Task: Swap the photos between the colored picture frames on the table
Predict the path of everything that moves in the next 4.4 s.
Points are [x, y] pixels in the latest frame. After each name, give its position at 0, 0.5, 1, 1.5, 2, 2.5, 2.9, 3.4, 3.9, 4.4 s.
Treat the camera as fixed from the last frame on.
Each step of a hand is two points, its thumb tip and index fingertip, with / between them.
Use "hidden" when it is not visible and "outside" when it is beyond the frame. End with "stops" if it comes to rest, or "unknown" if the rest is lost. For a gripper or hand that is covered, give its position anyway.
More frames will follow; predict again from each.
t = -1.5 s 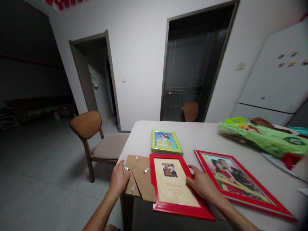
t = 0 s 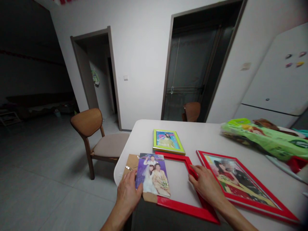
brown backing board with stand: [132, 171] [132, 171] [132, 171] [132, 171] [132, 171] [132, 171] [138, 175] [139, 176] [151, 171] [179, 177]
purple wedding photo with cream back: [153, 175] [154, 174] [155, 167] [181, 177] [180, 179] [179, 181] [177, 180] [179, 181] [179, 181] hidden
left hand: [139, 183]/[139, 171] [146, 188]/[146, 173] [160, 186]/[163, 167] [164, 175]/[158, 163] [172, 203]/[169, 184] [165, 203]/[163, 182] [136, 200]/[137, 178] [128, 196]/[132, 178] [143, 193]/[145, 176] [173, 197]/[172, 184]
right hand: [190, 173]/[188, 166] [165, 169]/[167, 163] [164, 161]/[160, 156] [188, 169]/[185, 161] [186, 166]/[181, 162] [183, 168]/[182, 166] [175, 174]/[175, 169] [153, 193]/[152, 175] [162, 192]/[156, 177] [192, 196]/[184, 184]

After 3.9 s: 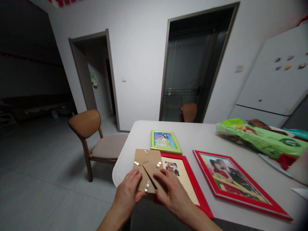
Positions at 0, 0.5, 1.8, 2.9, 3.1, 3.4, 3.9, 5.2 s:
brown backing board with stand: [148, 170] [176, 175] stops
left hand: [141, 192]/[143, 176] [170, 196]/[169, 183] [180, 210]/[174, 186] [180, 210]/[173, 194] [179, 210]/[173, 195] [178, 210]/[172, 196] [177, 212]/[172, 194] [180, 220]/[172, 192]
right hand: [159, 191]/[153, 176] [188, 195]/[181, 182] [188, 174]/[183, 171] [186, 178]/[183, 174] [184, 194]/[176, 188] [184, 207]/[174, 193] [181, 198]/[171, 185] [168, 156]/[169, 159]

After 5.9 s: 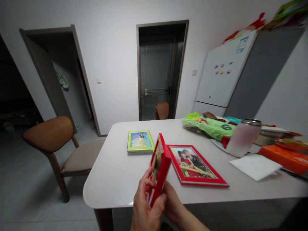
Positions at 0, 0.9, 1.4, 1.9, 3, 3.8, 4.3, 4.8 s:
red picture frame: [162, 168] [192, 160] [192, 164] stops
lime green picture frame: [140, 141] [140, 141] [140, 140] [136, 155] [143, 184] stops
blue photo of woman in yellow dress: [140, 140] [140, 140] [140, 140] [137, 155] hidden hidden hidden hidden
left hand: [161, 192]/[156, 184] [185, 180]/[180, 166] [139, 164]/[135, 160] [129, 161]/[129, 157] [161, 210]/[164, 196] [132, 196]/[127, 177] stops
right hand: [154, 173]/[148, 170] [203, 155]/[200, 151] [145, 153]/[143, 146] [139, 174]/[136, 167] [157, 174]/[154, 169] [143, 200]/[141, 200] [130, 181]/[129, 182] [139, 162]/[139, 164]

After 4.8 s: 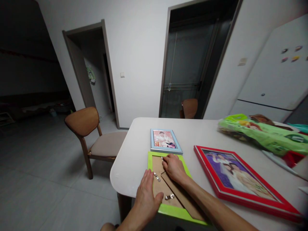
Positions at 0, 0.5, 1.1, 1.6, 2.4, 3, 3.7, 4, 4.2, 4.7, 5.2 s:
lime green picture frame: [172, 185] [172, 185] [174, 189] [174, 189] [183, 188] [180, 190] [177, 184] [178, 184] [178, 184] [178, 181] [178, 181]
blue photo of woman in yellow dress: hidden hidden hidden [171, 180] [180, 185] [179, 187] [150, 169] [150, 176] [151, 176] [152, 176] [150, 159]
tan backing board with stand: [171, 184] [171, 184] [170, 179] [134, 175] [134, 175] [126, 178] stops
left hand: [159, 194]/[153, 173] [159, 193]/[152, 172] [159, 183]/[154, 169] [128, 167]/[127, 168] [124, 167]/[122, 162] [168, 204]/[165, 181] [143, 178]/[140, 161] [133, 185]/[133, 172] [135, 186]/[134, 173] [142, 194]/[143, 178] [145, 174]/[147, 163]
right hand: [164, 160]/[163, 161] [168, 167]/[166, 162] [174, 182]/[170, 173] [181, 175]/[178, 168] [183, 182]/[180, 176] [194, 176]/[192, 162] [190, 169]/[190, 159] [191, 171]/[190, 162] [191, 172]/[189, 164] [168, 175]/[167, 166] [164, 165]/[162, 162]

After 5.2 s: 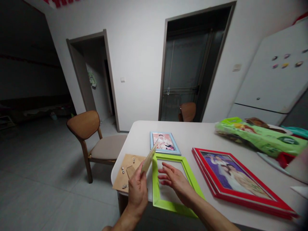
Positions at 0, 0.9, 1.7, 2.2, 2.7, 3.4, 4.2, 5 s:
lime green picture frame: [176, 184] [176, 184] [176, 184] [176, 184] [176, 184] [172, 177] stops
blue photo of woman in yellow dress: [149, 159] [175, 178] [178, 177] [178, 177] hidden hidden hidden hidden
tan backing board with stand: [129, 173] [129, 173] [136, 174] [174, 175] [190, 176] [172, 177] stops
left hand: [145, 173]/[147, 163] [169, 210]/[168, 187] [123, 195]/[125, 175] [148, 191]/[143, 173] [168, 190]/[164, 179] [171, 213]/[168, 197] [170, 213]/[168, 192] [175, 216]/[169, 190]
right hand: [162, 165]/[161, 163] [182, 167]/[177, 165] [139, 191]/[140, 177] [163, 195]/[160, 174] [187, 195]/[182, 181] [185, 182]/[179, 175] [179, 202]/[169, 195] [162, 181]/[159, 182]

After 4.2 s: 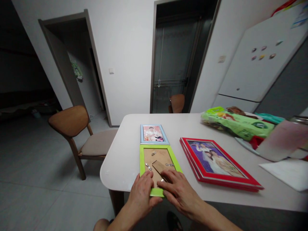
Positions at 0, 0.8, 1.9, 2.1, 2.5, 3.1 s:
lime green picture frame: [160, 169] [160, 170] [161, 174] [160, 166] [178, 154] [217, 156]
blue photo of woman in yellow dress: hidden hidden hidden hidden [179, 153] [215, 154]
left hand: [158, 202]/[156, 182] [162, 204]/[157, 181] [165, 209]/[163, 187] [160, 196]/[163, 181] [187, 161]/[174, 150] [207, 172]/[206, 164]
right hand: [166, 191]/[157, 186] [150, 173]/[148, 174] [156, 146]/[157, 150] [181, 150]/[178, 152] [193, 159]/[187, 151] [236, 150]/[226, 144]

